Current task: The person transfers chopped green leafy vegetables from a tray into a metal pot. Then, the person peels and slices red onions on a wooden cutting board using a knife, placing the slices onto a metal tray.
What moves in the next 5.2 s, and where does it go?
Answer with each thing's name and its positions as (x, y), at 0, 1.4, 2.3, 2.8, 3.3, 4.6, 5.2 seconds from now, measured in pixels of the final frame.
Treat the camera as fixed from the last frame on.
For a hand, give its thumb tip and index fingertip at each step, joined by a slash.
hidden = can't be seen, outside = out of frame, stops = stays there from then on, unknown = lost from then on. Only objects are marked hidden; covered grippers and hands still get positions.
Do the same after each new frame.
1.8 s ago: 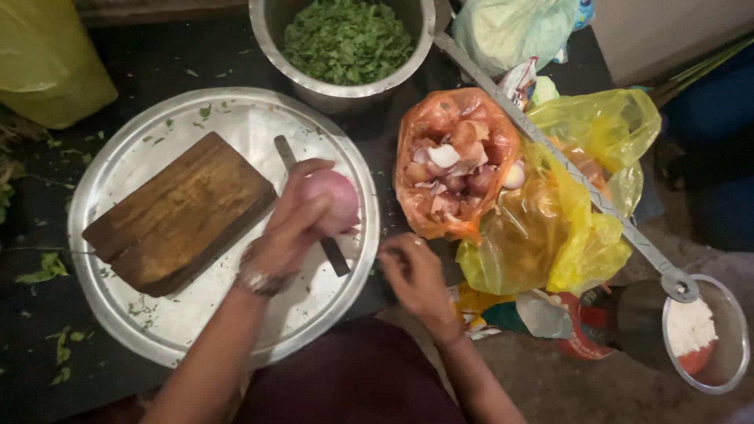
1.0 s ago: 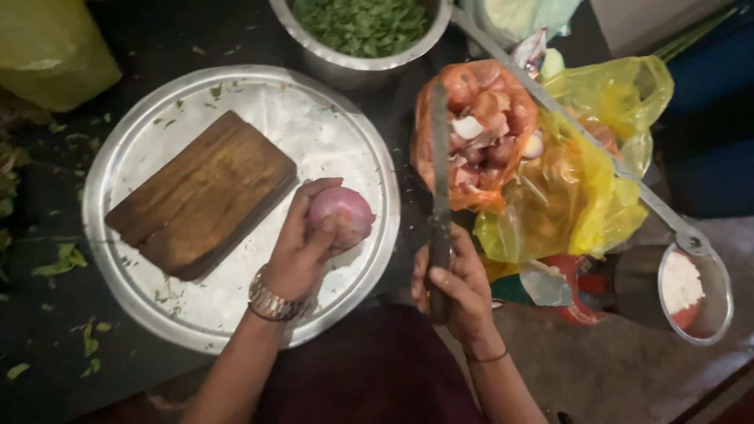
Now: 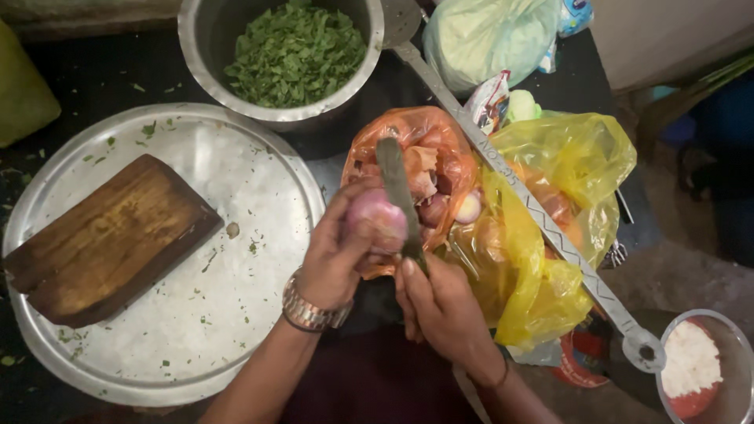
kitchen knife with dark handle: (409, 230) (403, 241) (419, 250) (423, 248) (393, 246) (460, 205) (404, 238)
large red onion: (376, 221) (400, 173) (383, 199) (393, 207) (384, 194) (374, 173) (375, 194)
left hand: (373, 219)/(373, 181) (417, 209)/(404, 136) (376, 193)/(388, 162) (385, 206)/(397, 173) (370, 195)/(375, 155) (347, 166)/(386, 161) (378, 226)/(367, 156)
right hand: (408, 264)/(407, 295) (413, 240)/(405, 269) (418, 258)/(406, 285) (419, 257)/(410, 289) (395, 259)/(390, 292) (447, 222)/(443, 223) (409, 250)/(408, 261)

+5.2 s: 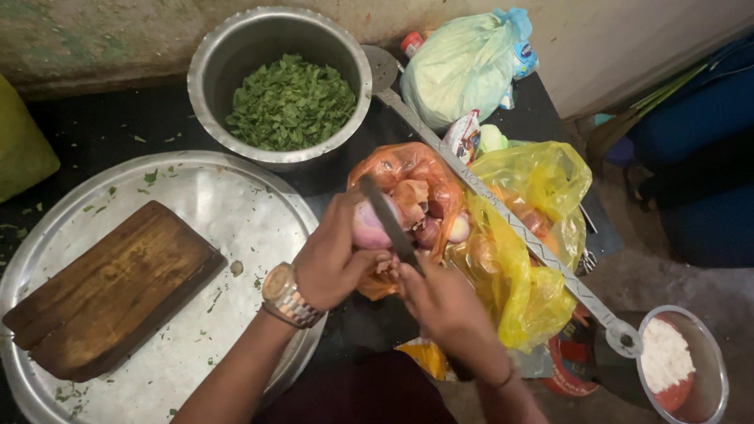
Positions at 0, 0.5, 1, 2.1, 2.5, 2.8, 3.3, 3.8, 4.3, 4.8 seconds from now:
kitchen knife with dark handle: (409, 259) (438, 254) (452, 243) (423, 240) (408, 243) (418, 246) (420, 248) (449, 237) (442, 243) (482, 217)
large red onion: (375, 223) (384, 244) (384, 250) (368, 254) (364, 268) (360, 269) (369, 256) (377, 277) (377, 264) (339, 272)
left hand: (379, 252)/(365, 189) (402, 282)/(383, 210) (405, 285)/(380, 220) (381, 267)/(363, 217) (378, 286)/(365, 235) (366, 283)/(356, 236) (373, 269)/(361, 236) (359, 289)/(380, 248) (387, 274)/(384, 236) (317, 284)/(343, 237)
right hand: (408, 272)/(407, 284) (419, 257)/(417, 231) (423, 253)/(430, 242) (404, 259)/(407, 234) (391, 272)/(391, 245) (400, 268)/(403, 260) (396, 273)/(401, 244) (417, 259)/(420, 254) (416, 275)/(417, 261) (459, 232)/(468, 233)

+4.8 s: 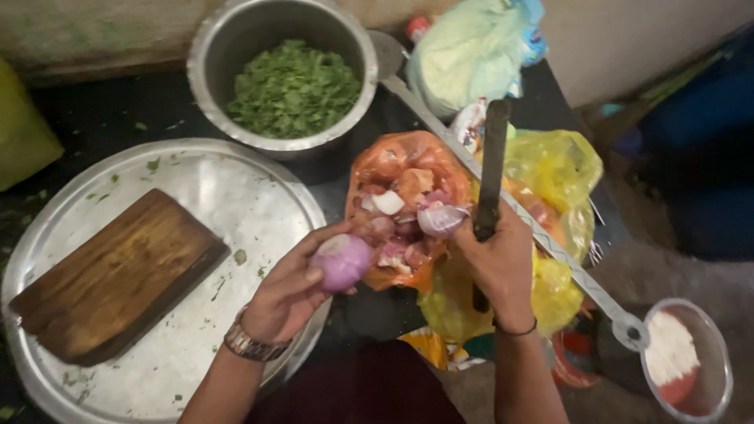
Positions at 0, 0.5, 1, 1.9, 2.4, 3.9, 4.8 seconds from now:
kitchen knife with dark handle: (488, 206) (307, 283) (186, 288) (246, 291) (203, 330) (180, 295) (174, 299)
large red onion: (342, 261) (137, 272) (147, 276) (181, 258) (141, 280) (155, 260) (152, 259)
left hand: (320, 273)/(346, 225) (167, 288)/(106, 263) (162, 295)/(112, 275) (193, 274)/(156, 241) (140, 291)/(137, 284) (139, 285)/(135, 273) (130, 272)/(129, 264)
right hand: (464, 221)/(474, 223) (313, 297)/(297, 293) (196, 317)/(215, 299) (244, 315)/(255, 318) (224, 342)/(226, 322) (192, 327)/(203, 312) (182, 328)/(196, 311)

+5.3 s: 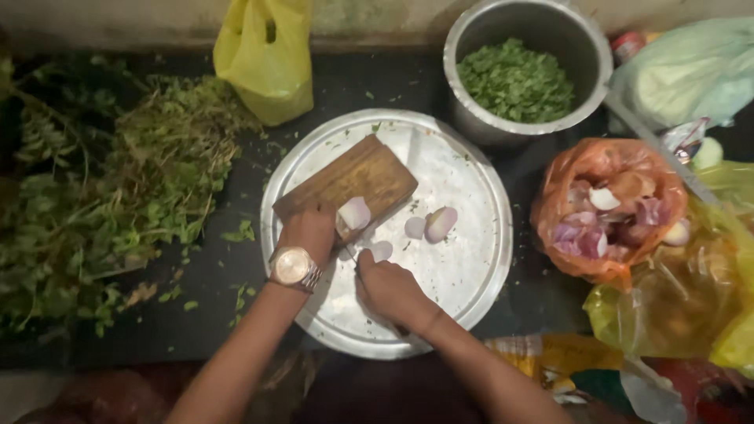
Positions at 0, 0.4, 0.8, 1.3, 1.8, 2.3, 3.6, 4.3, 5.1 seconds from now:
kitchen knife with dark handle: (355, 256) (354, 254) (351, 257) (360, 250) (351, 255) (428, 248) (502, 250) (371, 250) (357, 245)
large red onion: (346, 217) (346, 218) (346, 214) (353, 210) (351, 209) (376, 226) (387, 235) stops
peeled red onion half: (441, 224) (441, 224) (441, 224) (441, 224) (441, 224) (441, 224) hidden (339, 212) (342, 213)
left hand: (323, 226)/(322, 215) (325, 221)/(323, 216) (322, 219)/(321, 214) (331, 223)/(327, 217) (324, 218)/(322, 218) (373, 223)/(370, 202) (444, 230)/(455, 214) (331, 226)/(332, 208) (328, 222)/(327, 221)
right hand: (357, 281)/(369, 268) (354, 282)/(366, 269) (353, 283)/(366, 270) (367, 267)/(376, 259) (355, 276)/(366, 263) (419, 271)/(422, 258) (485, 271)/(486, 282) (376, 272)/(384, 258) (366, 269)/(371, 258)

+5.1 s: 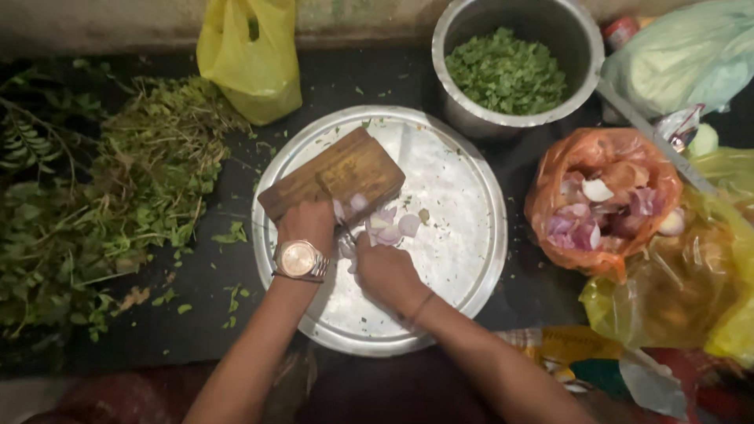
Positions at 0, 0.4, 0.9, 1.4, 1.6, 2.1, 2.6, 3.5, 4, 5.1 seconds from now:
left hand: (321, 219)/(320, 219) (321, 215)/(317, 212) (319, 213)/(316, 205) (317, 213)/(316, 205) (319, 213)/(317, 202) (317, 220)/(312, 206) (312, 216)/(305, 188) (305, 211)/(304, 208) (307, 219)/(307, 204) (308, 208)/(309, 207)
right hand: (361, 266)/(365, 255) (356, 269)/(361, 252) (351, 268)/(358, 257) (349, 266)/(356, 254) (349, 266)/(356, 253) (350, 264)/(361, 250) (349, 266)/(357, 252) (347, 265)/(356, 251) (343, 263)/(354, 249) (347, 271)/(355, 256)

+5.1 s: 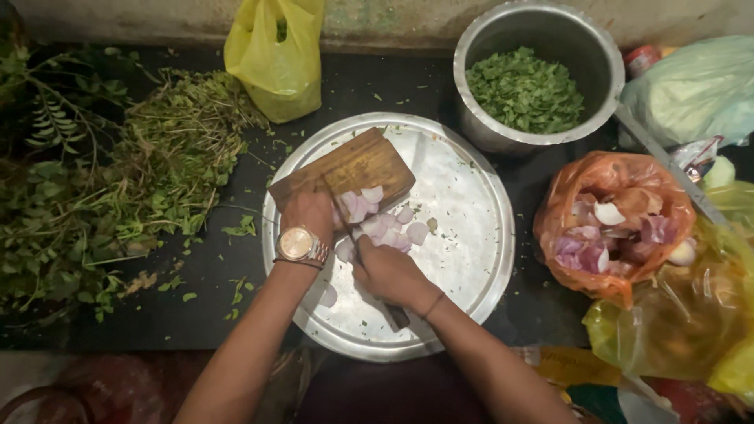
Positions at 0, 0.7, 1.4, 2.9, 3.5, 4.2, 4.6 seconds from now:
kitchen knife with dark handle: (356, 241) (379, 241) (431, 257) (648, 286) (689, 299) (687, 302) (745, 307)
large red onion: (386, 232) (386, 232) (404, 240) (387, 245) stops
small unpeeled red onion: hidden hidden hidden hidden hidden (629, 238) (643, 211)
left hand: (319, 205)/(320, 205) (345, 211)/(331, 188) (393, 253)/(398, 213) (588, 253)/(607, 227) (611, 269)/(631, 246) (614, 262)/(649, 223) (633, 254)/(670, 192)
right hand: (353, 271)/(362, 257) (374, 265)/(381, 251) (418, 275)/(427, 274) (614, 304)/(619, 301) (621, 294)/(628, 299) (634, 305)/(636, 309) (710, 316)/(699, 308)

